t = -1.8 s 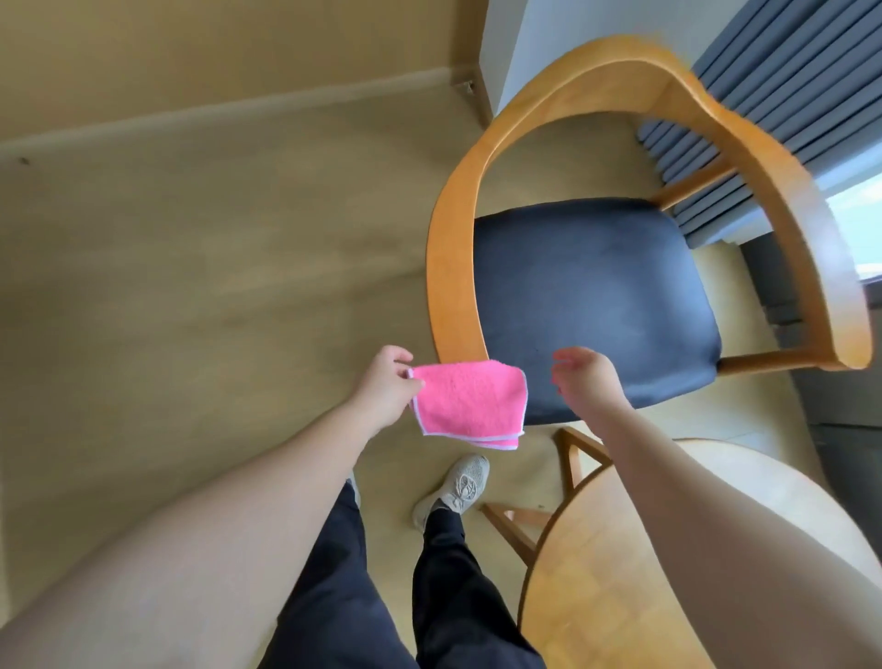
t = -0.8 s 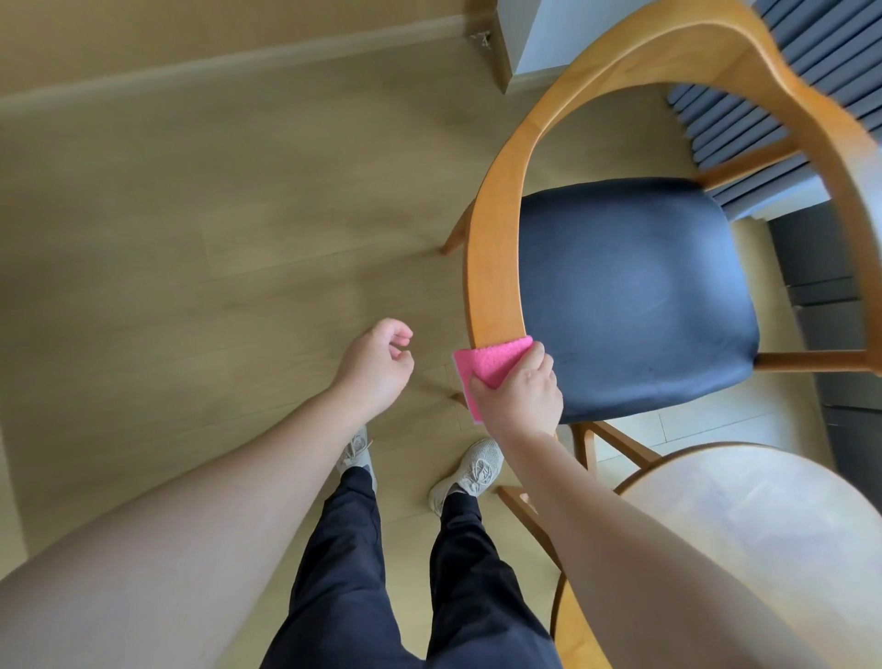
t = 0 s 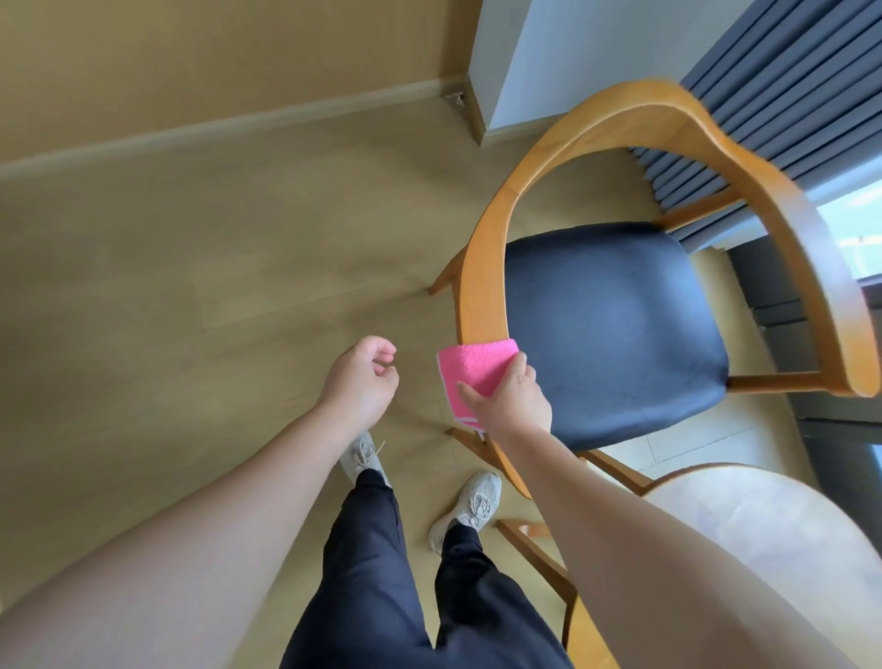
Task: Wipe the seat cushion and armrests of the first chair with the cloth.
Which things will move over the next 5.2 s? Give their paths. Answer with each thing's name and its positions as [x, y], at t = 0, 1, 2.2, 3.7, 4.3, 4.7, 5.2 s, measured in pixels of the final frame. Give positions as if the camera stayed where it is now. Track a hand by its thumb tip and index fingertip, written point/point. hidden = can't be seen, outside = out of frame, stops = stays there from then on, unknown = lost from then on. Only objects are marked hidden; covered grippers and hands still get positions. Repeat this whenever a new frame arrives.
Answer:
pink cloth: [477, 375] [461, 286] [489, 226] [598, 120] [621, 111] [658, 113] [716, 166]
left hand: [385, 365]/[393, 349] [384, 279]/[394, 264] [419, 256]/[427, 244] [558, 145]/[574, 139] [610, 150]/[620, 147] [634, 157]/[642, 158] [652, 172]/[666, 173]
right hand: [459, 383]/[517, 357] [455, 265]/[496, 273] [501, 258]/[455, 233] [599, 137]/[592, 100] [616, 131]/[615, 92] [645, 132]/[655, 93] [704, 167]/[725, 156]

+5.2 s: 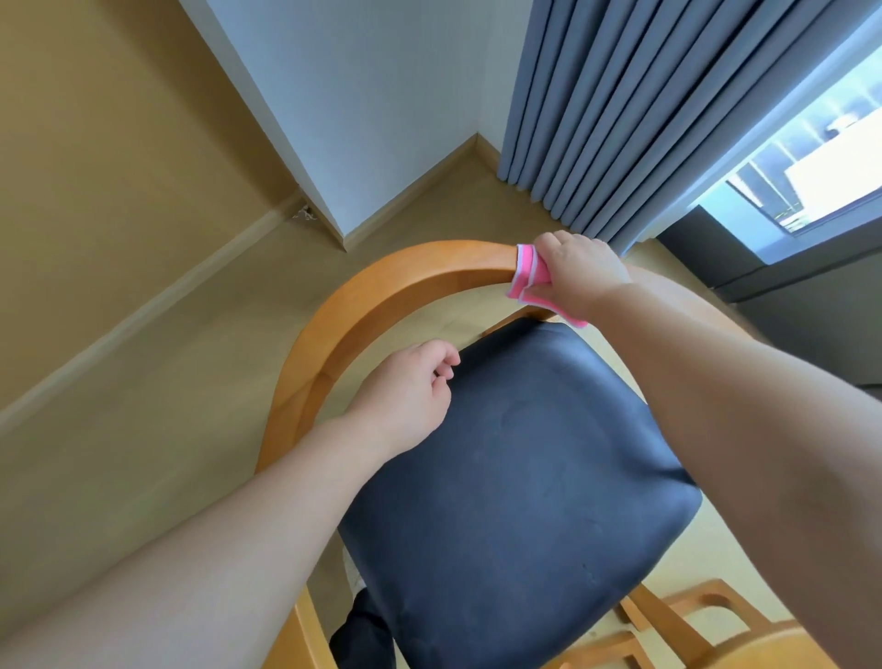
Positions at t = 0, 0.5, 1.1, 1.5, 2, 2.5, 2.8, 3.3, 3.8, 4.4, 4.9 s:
pink cloth: [536, 277] [616, 294] [682, 342] [677, 343] [734, 391] [794, 468] [800, 498] [774, 579] outside outside [680, 579]
left hand: [433, 373]/[456, 359] [482, 391]/[512, 378] [543, 416]/[573, 405] [597, 416]/[627, 408] [657, 447]/[687, 445] [719, 503]/[755, 511] [715, 515]/[753, 524] [736, 539]/[764, 506] outside outside/[779, 643] [746, 602]/[713, 590]
right hand: [523, 286]/[542, 259] [592, 312]/[630, 271] [649, 353]/[712, 316] [659, 353]/[702, 294] [705, 403]/[767, 381] [757, 477]/[829, 460] [774, 509]/[836, 515] [791, 560]/[783, 586] outside outside [669, 627]/[681, 580]

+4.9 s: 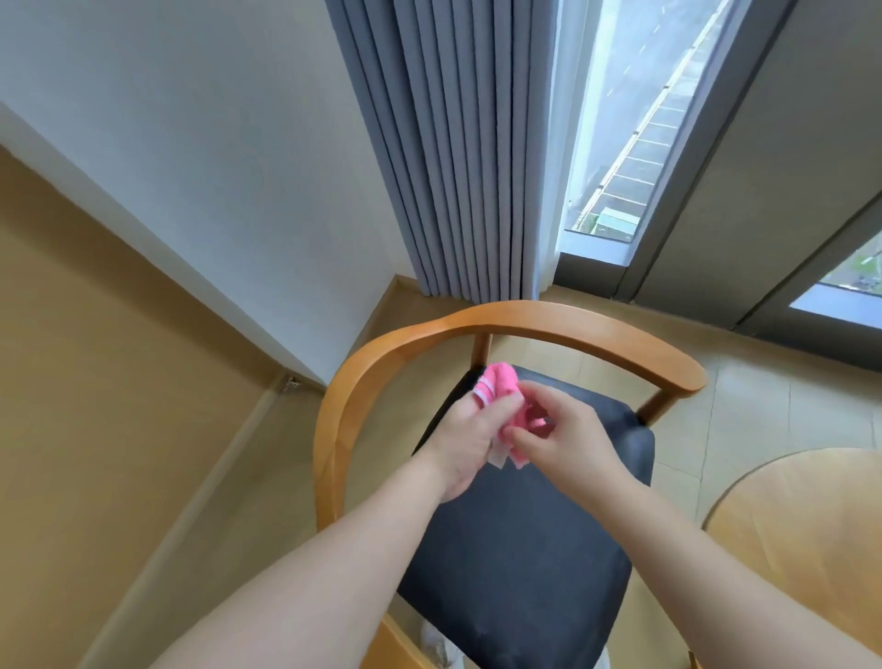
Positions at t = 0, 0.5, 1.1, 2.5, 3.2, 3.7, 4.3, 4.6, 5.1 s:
pink cloth: [503, 404] [405, 371] [383, 379] [360, 411] [376, 593] [329, 504] outside outside outside
left hand: [516, 391]/[531, 408] [395, 377]/[421, 357] [390, 415]/[398, 379] [364, 445]/[374, 409] [350, 595]/[363, 595] [345, 521]/[360, 476] [267, 635]/[294, 598] outside outside
right hand: [512, 429]/[501, 403] [481, 434]/[457, 410] [463, 437]/[449, 428] [445, 466]/[434, 463] [452, 541]/[418, 524] [328, 509]/[332, 515] [382, 644]/[338, 632] outside outside

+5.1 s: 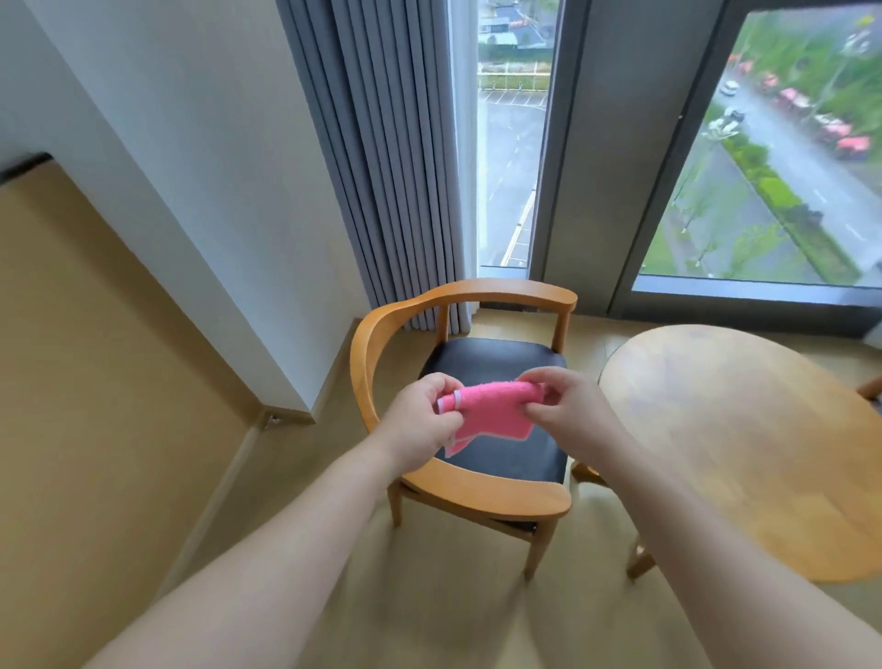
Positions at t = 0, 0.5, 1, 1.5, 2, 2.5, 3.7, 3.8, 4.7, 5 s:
pink cloth: [491, 412] [455, 545] [505, 613] [535, 562] [534, 536] [542, 506] [531, 540] [533, 531] [535, 532] [534, 545]
left hand: [464, 415]/[473, 399] [421, 530]/[438, 522] [485, 594]/[494, 595] [523, 552]/[523, 550] [494, 544]/[499, 540] [465, 544]/[475, 533] [459, 550]/[470, 543] [459, 550]/[470, 543] [466, 542]/[476, 540] [465, 543]/[475, 539]
right hand: [521, 405]/[510, 383] [491, 561]/[482, 548] [532, 618]/[535, 610] [562, 568]/[555, 568] [522, 534]/[560, 530] [545, 507]/[567, 503] [529, 537]/[546, 529] [532, 530]/[549, 522] [532, 533]/[560, 523] [532, 547]/[558, 540]

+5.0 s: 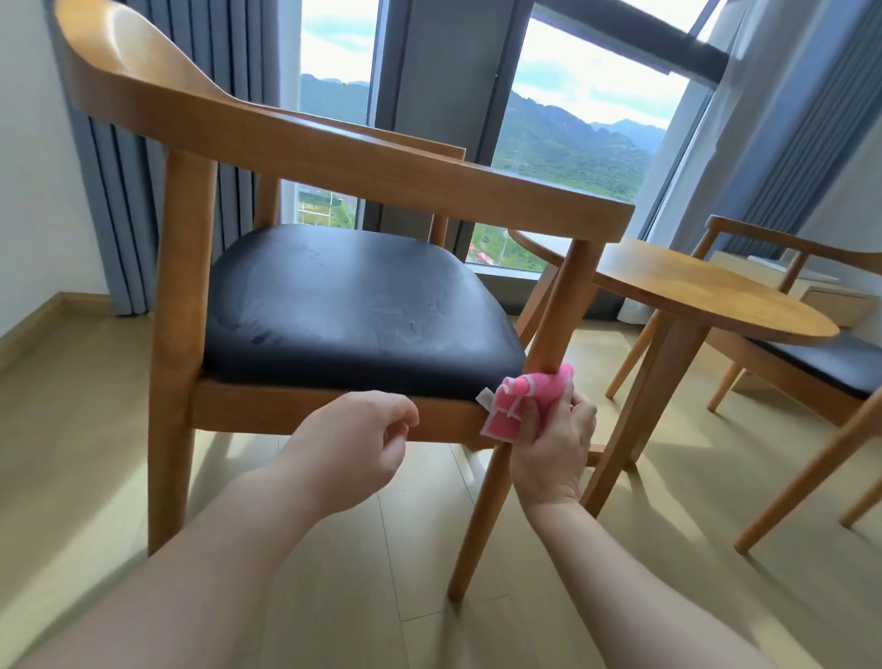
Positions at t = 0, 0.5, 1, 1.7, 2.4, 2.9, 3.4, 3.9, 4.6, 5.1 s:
pink cloth: [524, 399] [498, 419] [391, 408] [256, 401] [477, 422] [479, 424] [329, 411] [236, 407] [114, 186] [155, 235]
left hand: [406, 422]/[424, 412] [329, 465]/[346, 463] [247, 519]/[264, 515] [151, 524]/[82, 554] [332, 516]/[293, 544] [323, 519]/[287, 547] [200, 522]/[157, 546] [100, 532]/[29, 572] [60, 464]/outside [44, 461]/outside
right hand: [530, 389]/[560, 370] [481, 460]/[482, 412] [400, 450]/[352, 407] [291, 444]/[227, 416] [504, 443]/[455, 434] [508, 447]/[458, 437] [359, 455]/[302, 428] [275, 448]/[214, 424] [215, 231]/[135, 201] [195, 280]/[148, 218]

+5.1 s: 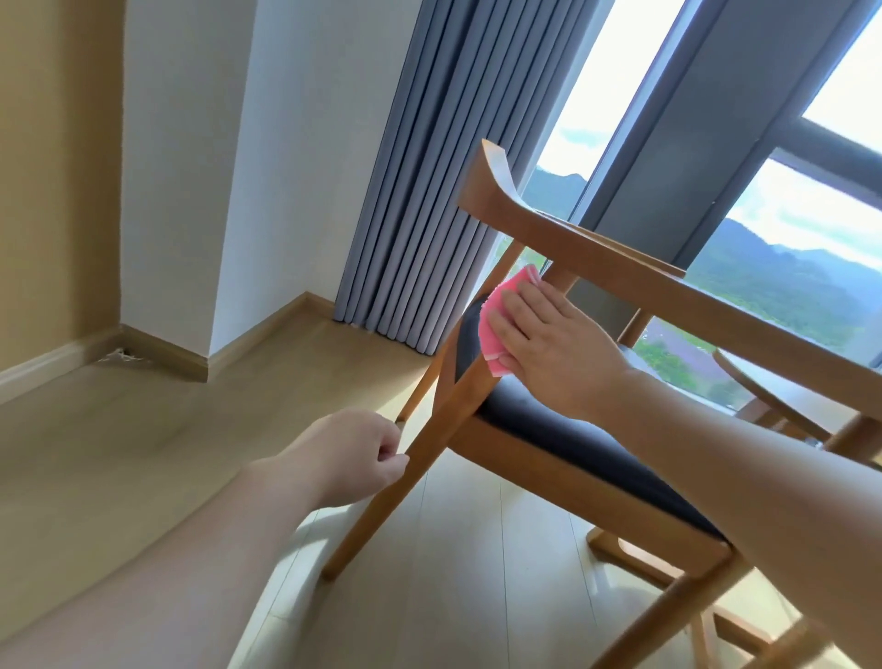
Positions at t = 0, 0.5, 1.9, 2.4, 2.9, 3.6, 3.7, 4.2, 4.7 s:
pink cloth: [504, 316] [429, 414] [458, 378] [407, 431] outside outside outside outside outside
left hand: [408, 448]/[370, 468] [372, 474]/[342, 492] [401, 442]/[371, 460] [367, 428]/[379, 390] outside outside outside outside outside
right hand: [516, 353]/[506, 304] [449, 448]/[433, 406] [468, 404]/[453, 364] [417, 448]/[392, 407] outside outside outside outside outside

